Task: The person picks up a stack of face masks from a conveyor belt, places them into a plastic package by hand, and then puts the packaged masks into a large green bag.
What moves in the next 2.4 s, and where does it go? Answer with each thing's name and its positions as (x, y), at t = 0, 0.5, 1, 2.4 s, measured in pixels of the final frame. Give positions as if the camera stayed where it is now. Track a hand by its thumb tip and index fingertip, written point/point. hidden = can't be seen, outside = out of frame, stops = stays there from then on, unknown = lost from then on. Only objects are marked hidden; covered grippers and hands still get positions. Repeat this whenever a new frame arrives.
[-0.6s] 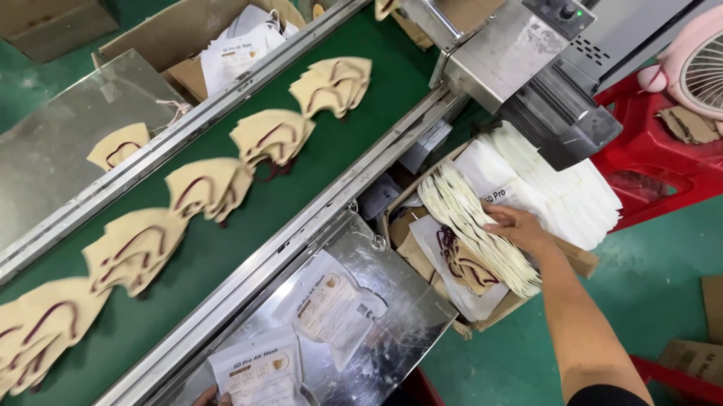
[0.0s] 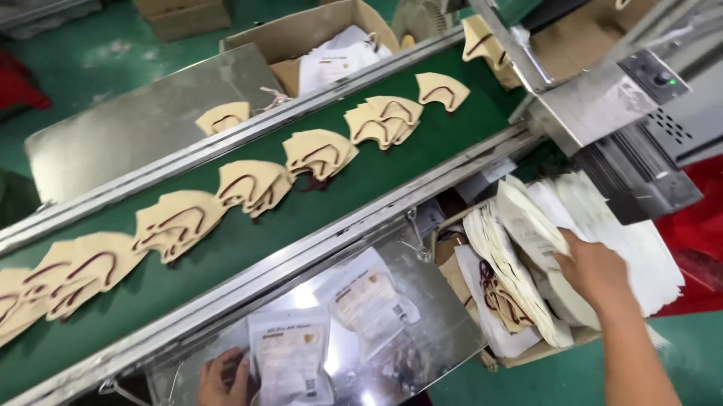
stack of white plastic mask packages: (542, 248) (190, 350) (205, 364) (205, 364)
stack of beige face masks: (18, 300) (18, 300) (18, 300) (136, 268)
stack of beige face masks: (93, 268) (93, 268) (93, 268) (141, 210)
left hand: (250, 357)/(240, 347) (194, 399)/(209, 359) (45, 346)/(41, 357) (130, 247)/(136, 250)
right hand: (553, 254)/(555, 228) outside (198, 265)/(208, 215) (164, 239)/(158, 215)

